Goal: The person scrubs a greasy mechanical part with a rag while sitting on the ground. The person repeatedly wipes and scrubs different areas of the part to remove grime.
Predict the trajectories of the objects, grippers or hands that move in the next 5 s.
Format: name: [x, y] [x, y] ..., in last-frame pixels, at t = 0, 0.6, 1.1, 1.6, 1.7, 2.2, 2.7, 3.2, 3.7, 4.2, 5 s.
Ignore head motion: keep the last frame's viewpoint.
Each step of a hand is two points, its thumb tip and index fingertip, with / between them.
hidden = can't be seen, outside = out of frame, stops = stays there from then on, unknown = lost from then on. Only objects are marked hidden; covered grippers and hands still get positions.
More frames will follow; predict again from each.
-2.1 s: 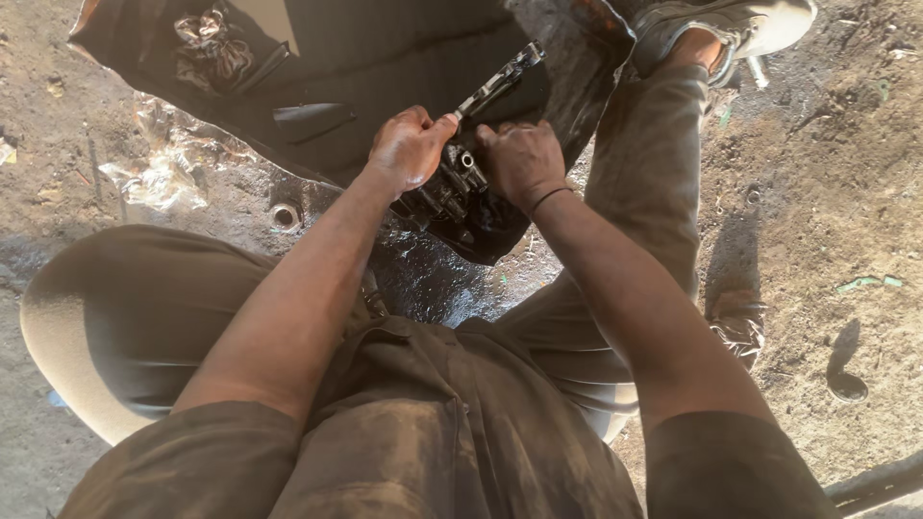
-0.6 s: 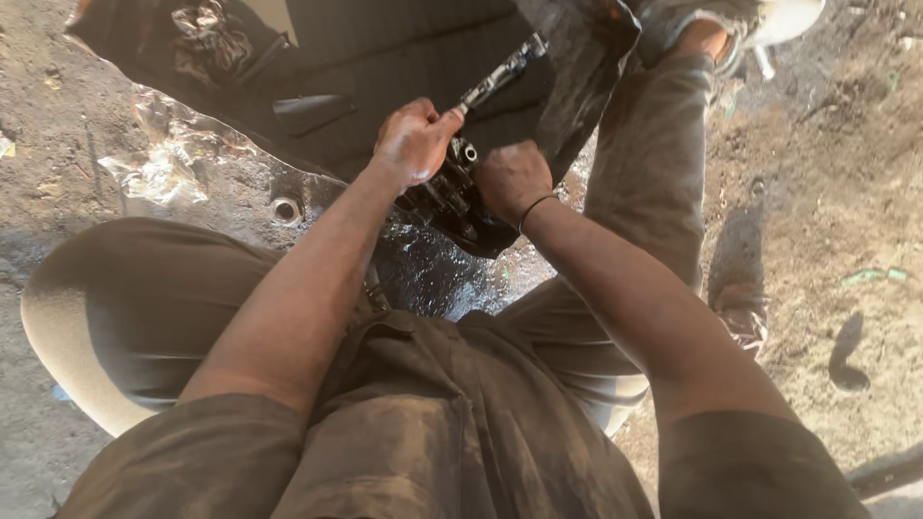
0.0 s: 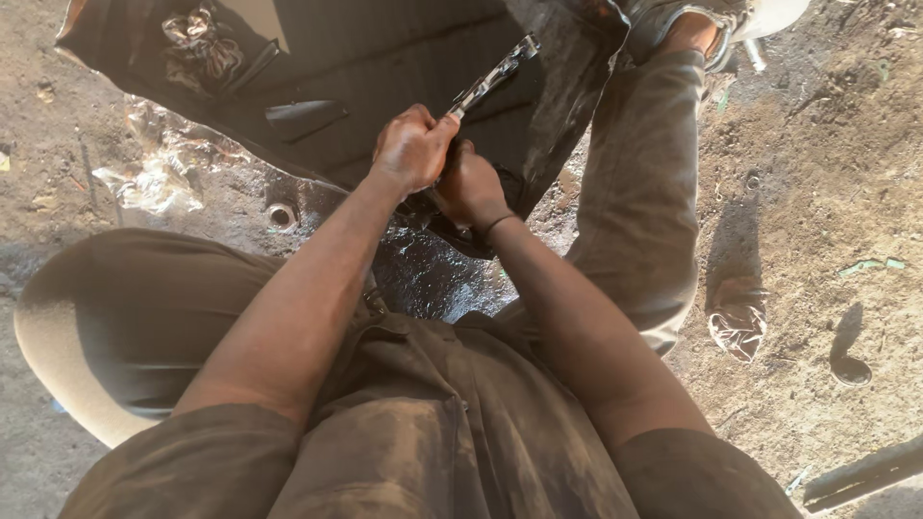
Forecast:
greasy metal mechanical assembly: [456, 121] [456, 123] [416, 136] [419, 148] [418, 145] [424, 121] [416, 123] [410, 130] [412, 124] [422, 133] [420, 130]
black oily rag: hidden hidden [494, 203] [511, 173] [509, 168] [401, 182] [420, 186] [436, 191] [416, 192] [425, 162] [463, 170]
flat metal scraper blade: hidden hidden hidden hidden hidden [402, 143] [419, 159] [446, 166] [418, 171] [407, 186] [440, 165]
left hand: [454, 116]/[434, 136] [455, 118]/[433, 140] [382, 115]/[383, 143] [381, 126]/[385, 134] [386, 112]/[390, 120] [390, 111]/[400, 126] [388, 95]/[398, 115] [385, 103]/[391, 115] [389, 105]/[397, 116] [394, 105]/[399, 122] [416, 108]/[410, 121]
right hand: [443, 177]/[460, 163] [450, 186]/[464, 164] [522, 187]/[532, 170] [503, 199]/[527, 152] [500, 202]/[528, 156] [390, 167]/[409, 143] [416, 199]/[423, 148] [463, 205]/[452, 170] [437, 209]/[433, 159] [409, 221]/[412, 157] [433, 186]/[450, 179]

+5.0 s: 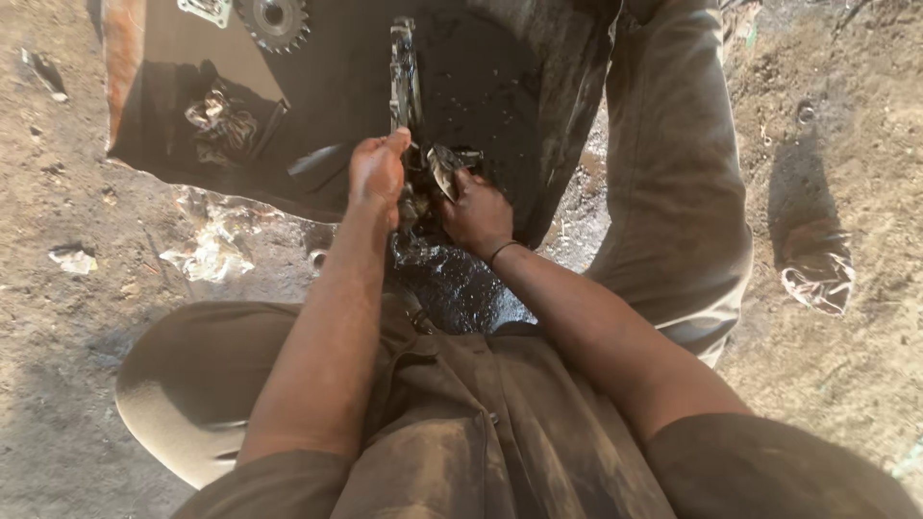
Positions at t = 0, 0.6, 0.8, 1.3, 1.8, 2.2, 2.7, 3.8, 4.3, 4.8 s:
greasy metal mechanical assembly: [414, 147] [413, 165] [408, 158] [414, 169] [429, 145] [444, 158] [452, 158] [466, 167] [462, 156] [459, 143]
black oily rag: [464, 173] [499, 167] [483, 162] [482, 174] [461, 199] [477, 181] [484, 181] [489, 209] hidden hidden
flat metal scraper blade: [441, 174] [503, 144] [455, 165] [494, 159] [449, 189] hidden hidden hidden hidden hidden
left hand: [404, 127]/[404, 141] [392, 133]/[392, 144] [395, 137]/[389, 146] [396, 152]/[375, 145] [423, 140]/[418, 157] [450, 148]/[438, 148] [455, 146]/[446, 146] [471, 153]/[456, 138] [461, 139]/[451, 135] [462, 141]/[450, 137]
right hand: [438, 196]/[454, 184] [485, 170]/[494, 169] [451, 192]/[467, 176] [492, 190]/[499, 159] [475, 216]/[469, 184] [497, 204]/[503, 182] [485, 211]/[485, 181] [504, 183]/[504, 164] [490, 181]/[477, 166] [473, 197]/[466, 178]

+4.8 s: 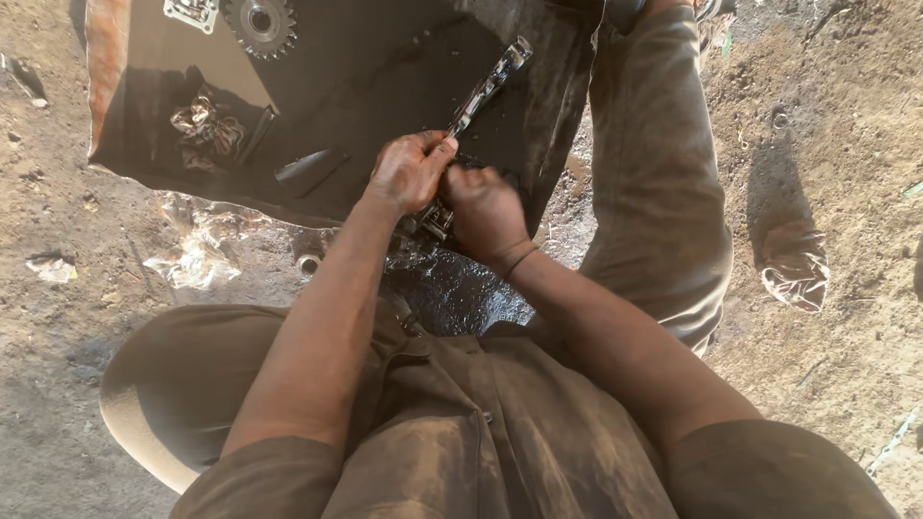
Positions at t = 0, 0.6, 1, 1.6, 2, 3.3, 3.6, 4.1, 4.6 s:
greasy metal mechanical assembly: [453, 144] [447, 149] [449, 157] [448, 156] [437, 155] [440, 156] [433, 149] [429, 148] [436, 152]
black oily rag: hidden hidden [483, 227] [489, 199] [492, 184] [493, 175] [497, 175] [496, 175] hidden
flat metal scraper blade: hidden hidden hidden hidden hidden [461, 178] [455, 174] [447, 179] [442, 167]
left hand: [456, 142]/[443, 139] [451, 138]/[446, 140] [449, 135]/[452, 138] [447, 138]/[443, 136] [432, 133]/[430, 137] [435, 136]/[435, 138] [429, 133]/[432, 137] [423, 133]/[427, 140] [427, 140]/[428, 146]
right hand: [467, 197]/[460, 179] [471, 186]/[464, 161] [476, 145]/[471, 135] [475, 198]/[476, 194] [464, 209]/[461, 192] [459, 204]/[467, 198] [457, 202]/[455, 182] [449, 190]/[445, 175] [453, 195]/[454, 182]

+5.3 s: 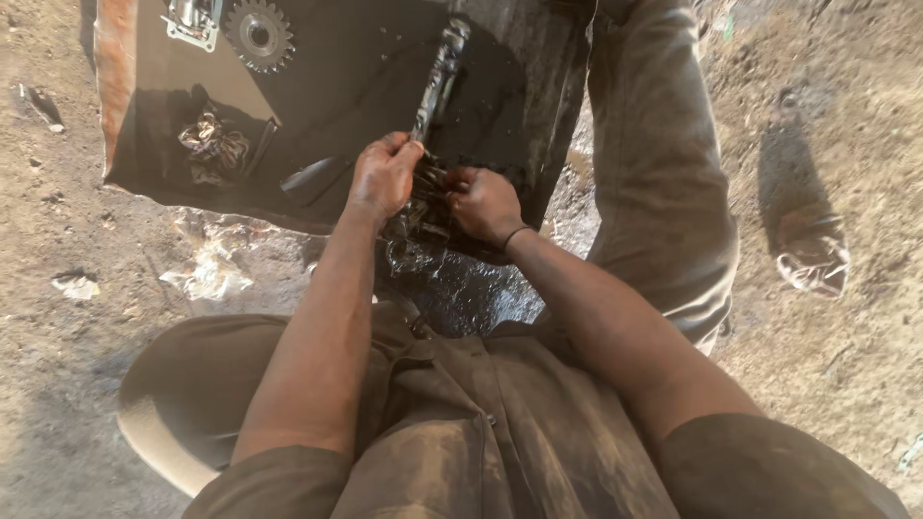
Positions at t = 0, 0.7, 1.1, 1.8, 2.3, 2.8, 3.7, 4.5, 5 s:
greasy metal mechanical assembly: [427, 156] [427, 154] [427, 156] [430, 156] [432, 156] [437, 161] [454, 162] [456, 167] [436, 163]
black oily rag: hidden hidden hidden hidden hidden hidden [485, 219] [490, 220] [474, 169]
left hand: [416, 143]/[420, 151] [418, 143]/[424, 148] [420, 142]/[423, 147] [424, 147]/[425, 149] [424, 147]/[425, 149] [429, 147]/[426, 150] [454, 155]/[452, 156] [456, 154]/[451, 150] [427, 149]/[429, 153]
right hand: [450, 193]/[443, 176] [436, 203]/[443, 194] [429, 215]/[447, 200] [429, 223]/[448, 196] [448, 198]/[459, 194] [455, 205]/[458, 187] [480, 195]/[488, 188] [489, 189]/[497, 171] [484, 197]/[496, 155]

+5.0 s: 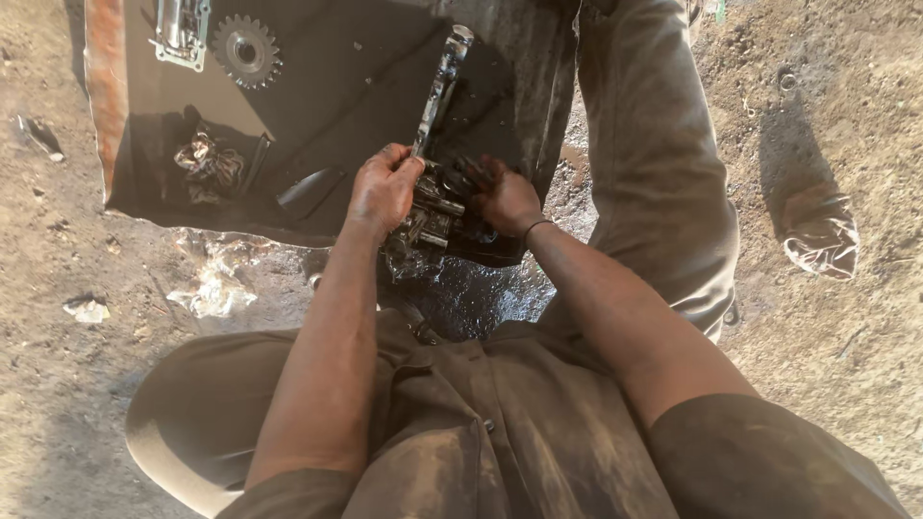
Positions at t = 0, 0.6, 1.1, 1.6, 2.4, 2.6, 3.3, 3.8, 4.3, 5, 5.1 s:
greasy metal mechanical assembly: [428, 173] [406, 173] [407, 176] [427, 149] [402, 158] stops
black oily rag: [469, 176] [502, 151] [508, 159] stops
flat metal scraper blade: hidden [509, 112] [491, 167] [488, 164] [473, 195] [457, 206] [455, 209] [457, 213] [460, 198] [447, 197] [458, 194]
left hand: [418, 159]/[422, 163] [368, 159]/[379, 156] [390, 185]/[372, 170] [380, 162]/[391, 156] [385, 156]/[360, 158] [380, 155]/[361, 158] [379, 158]/[359, 160] [378, 158]/[361, 160] [381, 154]/[364, 147] [380, 153]/[363, 164] [379, 156]/[363, 163]
right hand: [479, 203]/[489, 161] [506, 161]/[510, 132] [492, 194]/[499, 187] [498, 191]/[500, 190] [479, 212]/[480, 206] [474, 226]/[475, 218] [467, 222]/[471, 217] [478, 236]/[481, 226] [473, 222]/[478, 210] [460, 215]/[462, 209] [466, 210]/[473, 201]

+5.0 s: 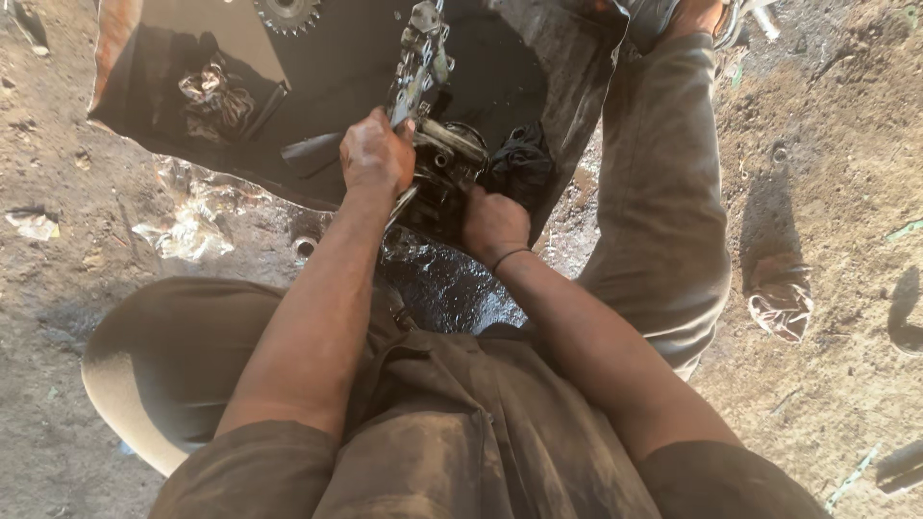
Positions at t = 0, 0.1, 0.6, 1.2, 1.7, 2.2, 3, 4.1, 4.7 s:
flat metal scraper blade: [464, 185] [476, 184] [476, 186] [459, 187] [461, 180] [462, 182] [475, 203] [454, 180] [458, 176]
right hand: [474, 206]/[475, 200] [480, 202]/[488, 195] [478, 197]/[499, 183] [452, 196]/[462, 201] [460, 193]/[472, 190] [454, 196]/[465, 198] [465, 191]/[473, 207] [452, 186]/[460, 181] [456, 185]/[460, 178]

